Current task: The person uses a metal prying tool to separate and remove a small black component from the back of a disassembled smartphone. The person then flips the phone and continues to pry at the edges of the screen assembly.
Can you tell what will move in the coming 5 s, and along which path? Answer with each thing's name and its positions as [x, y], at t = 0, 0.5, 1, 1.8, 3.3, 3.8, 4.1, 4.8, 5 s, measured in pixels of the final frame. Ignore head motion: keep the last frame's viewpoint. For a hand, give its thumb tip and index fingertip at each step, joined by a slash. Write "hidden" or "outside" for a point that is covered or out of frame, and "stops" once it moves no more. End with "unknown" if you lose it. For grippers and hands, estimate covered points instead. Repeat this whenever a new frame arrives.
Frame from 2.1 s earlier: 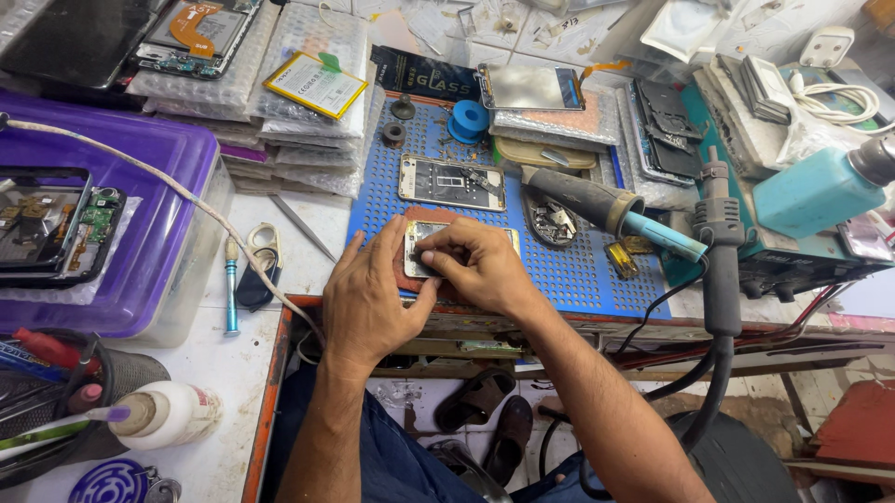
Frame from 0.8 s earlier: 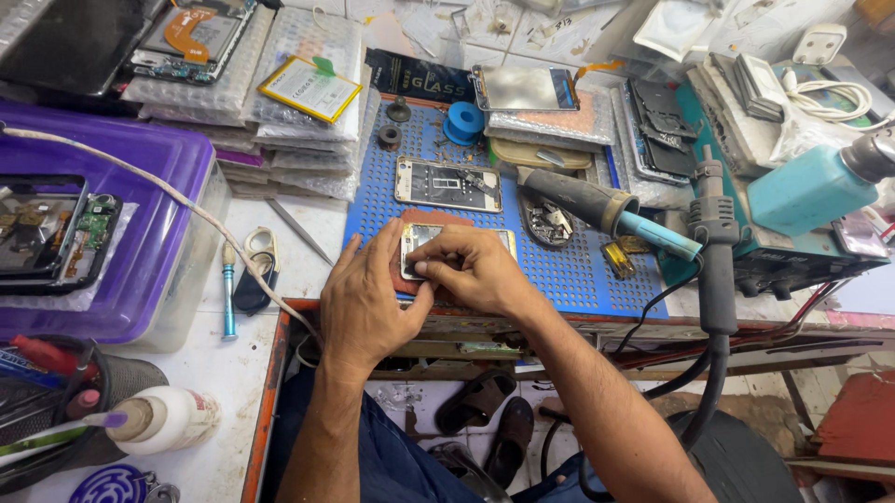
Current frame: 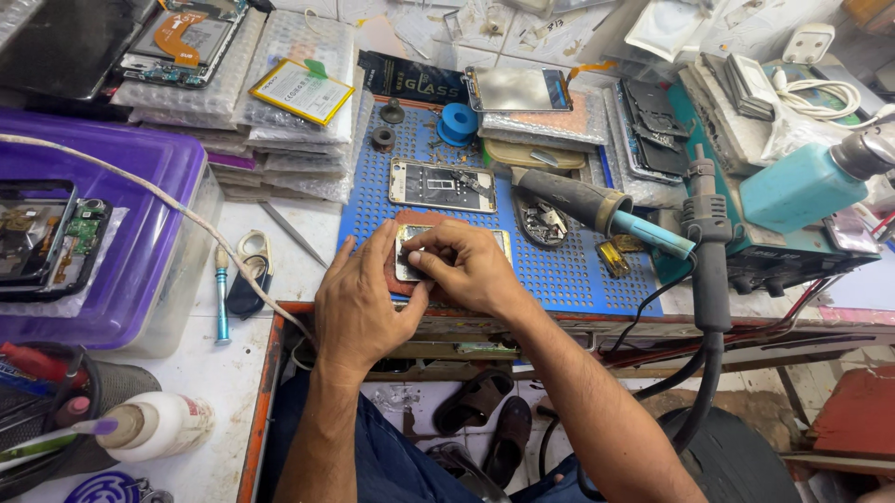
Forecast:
small dark metal prying tool: [407, 253] [404, 257] [406, 259] [459, 230] [416, 226] [410, 230] stops
left hand: [424, 283]/[388, 217] [422, 282]/[386, 217] [416, 287]/[386, 217] [413, 298]/[359, 207] [424, 279]/[369, 206] [425, 281]/[372, 208] stops
right hand: [417, 258]/[410, 244] [415, 263]/[408, 252] [416, 262]/[409, 251] [467, 236]/[467, 222] [422, 226]/[426, 219] [418, 231]/[417, 219] [411, 233]/[403, 215] [413, 234]/[413, 222] [412, 231]/[412, 220]

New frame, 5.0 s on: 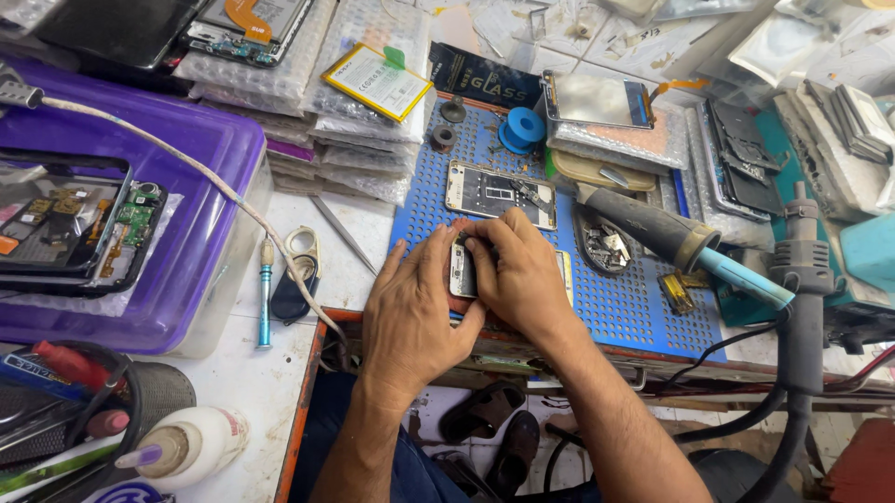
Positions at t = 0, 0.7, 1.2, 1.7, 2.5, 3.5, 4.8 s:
small dark metal prying tool: [464, 240] [460, 245] [458, 238] [458, 245] [459, 243] [458, 246] [484, 219]
left hand: [477, 303]/[440, 227] [475, 303]/[439, 229] [475, 305]/[438, 230] [476, 304]/[438, 229] [477, 307]/[440, 233] [476, 306]/[440, 232] [461, 246]/[460, 228]
right hand: [470, 248]/[472, 236] [468, 249]/[469, 238] [466, 244]/[467, 232] [466, 246]/[464, 233] [467, 247]/[463, 234] [467, 249]/[465, 235] [494, 222]/[491, 212]

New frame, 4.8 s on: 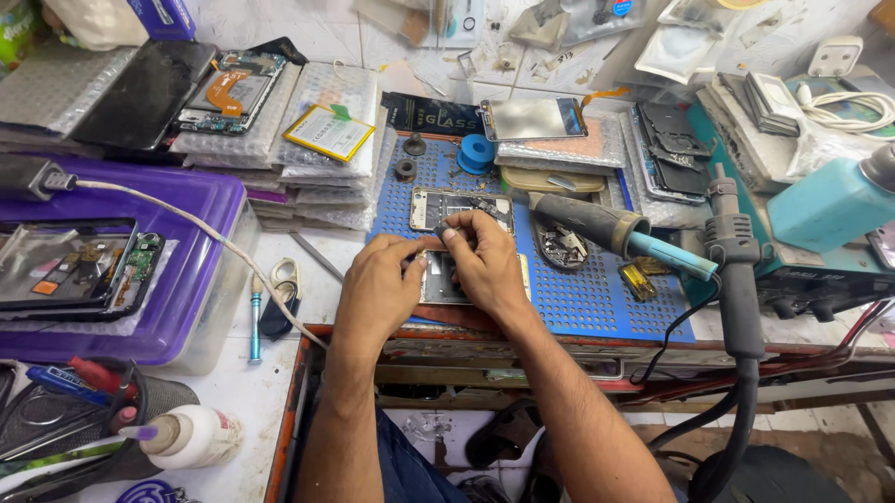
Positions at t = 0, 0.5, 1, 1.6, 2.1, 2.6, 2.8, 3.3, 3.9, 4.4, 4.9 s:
small dark metal prying tool: [442, 231] [441, 230] [440, 229] [438, 232] [438, 238] [429, 248] [428, 249] [425, 249] [425, 246] [431, 233] [433, 230]
left hand: [419, 256]/[420, 241] [425, 244]/[418, 243] [422, 247]/[415, 242] [423, 250]/[414, 245] [413, 239]/[418, 237] [412, 248]/[413, 240] [411, 251]/[415, 242] [415, 254]/[414, 244] [421, 251]/[418, 245] stops
right hand: [449, 232]/[448, 224] [449, 231]/[448, 221] [448, 231]/[448, 221] [446, 235]/[446, 223] [444, 237]/[443, 225] [437, 247]/[435, 240] [435, 248]/[433, 241] [433, 251]/[429, 242] [432, 247]/[428, 240] [440, 233]/[437, 227] [443, 232]/[439, 223]

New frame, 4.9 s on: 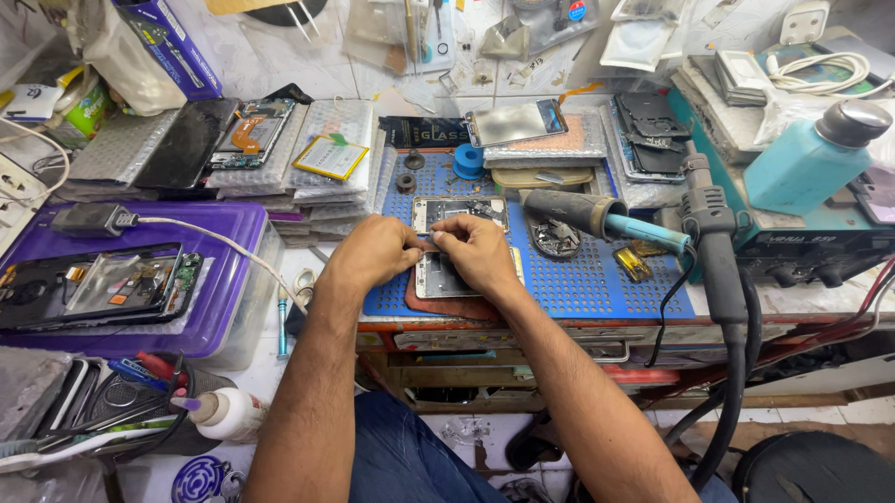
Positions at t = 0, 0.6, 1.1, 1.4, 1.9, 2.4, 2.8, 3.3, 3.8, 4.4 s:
white and gold phone frame: [468, 272] [468, 273] [470, 273] [468, 271] [468, 280] [493, 262] [432, 243] [429, 248] [436, 246] [442, 242]
small dark metal prying tool: [431, 236] [432, 237] [434, 235] [432, 234] [467, 209] [556, 409] [549, 429] [477, 273] [472, 285] [474, 283]
left hand: [421, 254]/[424, 246] [414, 252]/[419, 249] [410, 250]/[413, 250] [409, 256]/[415, 256] [445, 271]/[443, 248] [487, 267]/[485, 244] [442, 254]/[406, 231] [438, 260]/[385, 220] [440, 257]/[397, 214] [444, 252]/[404, 207]
right hand: [439, 237]/[437, 230] [439, 233]/[437, 227] [441, 232]/[438, 225] [438, 233]/[437, 225] [468, 208]/[464, 198] [566, 413]/[560, 396] [554, 437]/[553, 414] [488, 283]/[484, 266] [486, 289]/[477, 276] [488, 286]/[476, 272]

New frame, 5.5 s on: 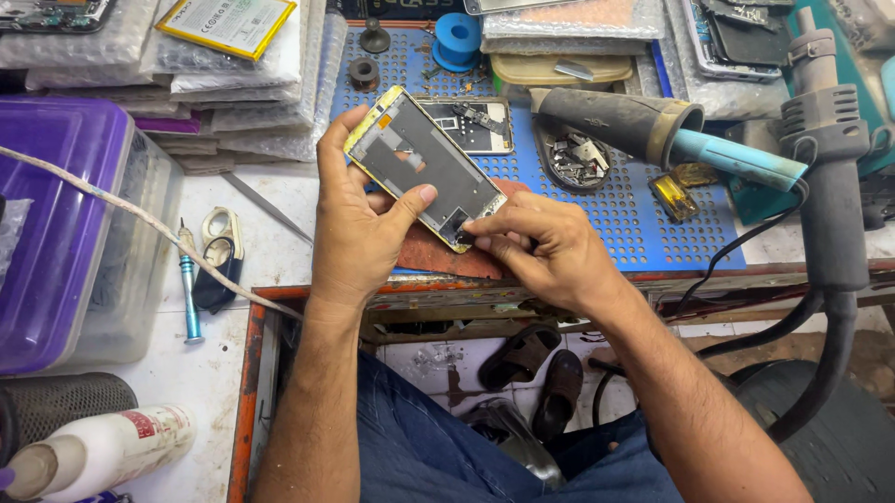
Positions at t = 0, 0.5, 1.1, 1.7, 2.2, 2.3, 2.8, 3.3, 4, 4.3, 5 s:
white and gold phone frame: [424, 169] [423, 171] [423, 176] [427, 171] [425, 177] [432, 180] [480, 246] [479, 244] [473, 245] [474, 254] [469, 255]
small dark metal prying tool: [467, 236] [468, 240] [471, 237] [475, 240] [499, 208] [542, 187] [562, 195] [543, 198] [509, 209] [504, 216] [412, 236]
left hand: [430, 189]/[366, 108] [431, 190]/[367, 111] [431, 191]/[365, 112] [432, 190]/[366, 111] [433, 193]/[368, 104] [434, 198]/[378, 98] [474, 235]/[484, 200] [393, 238]/[387, 229] [391, 237]/[386, 228] [392, 236]/[400, 234] [452, 316]/[337, 191]
right hand: [489, 244]/[474, 229] [486, 248]/[470, 234] [485, 245]/[473, 229] [493, 245]/[477, 231] [518, 217]/[514, 197] [541, 203]/[544, 177] [566, 206]/[574, 177] [551, 207]/[555, 183] [520, 220]/[519, 196] [512, 223]/[511, 192] [421, 240]/[421, 227]

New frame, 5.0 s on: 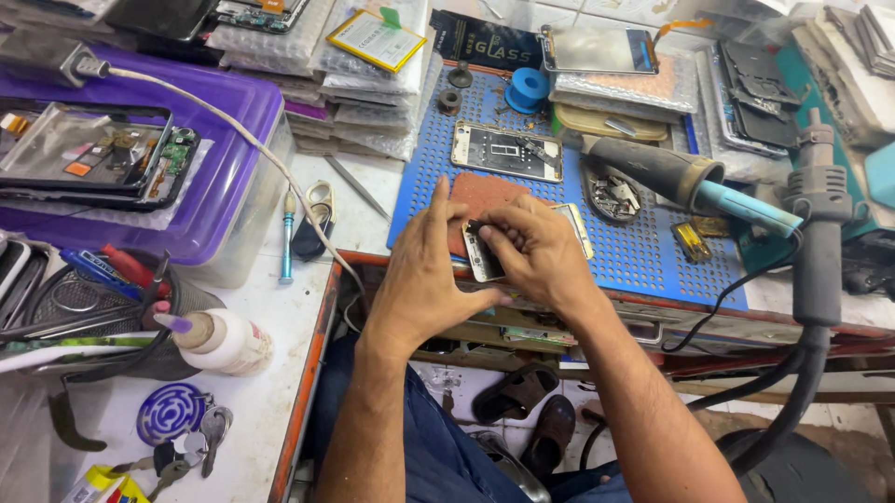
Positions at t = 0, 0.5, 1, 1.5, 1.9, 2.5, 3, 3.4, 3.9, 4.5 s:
white and gold phone frame: [526, 245] [508, 234] [513, 233] [515, 236] [518, 234] [517, 236] stops
left hand: [500, 297]/[435, 176] [489, 276]/[418, 173] [492, 276]/[422, 176] [494, 276]/[422, 177] [496, 278]/[418, 176] [496, 275]/[411, 177] [492, 275]/[408, 178] [492, 274]/[407, 177] [495, 275]/[420, 182] [491, 276]/[431, 197]

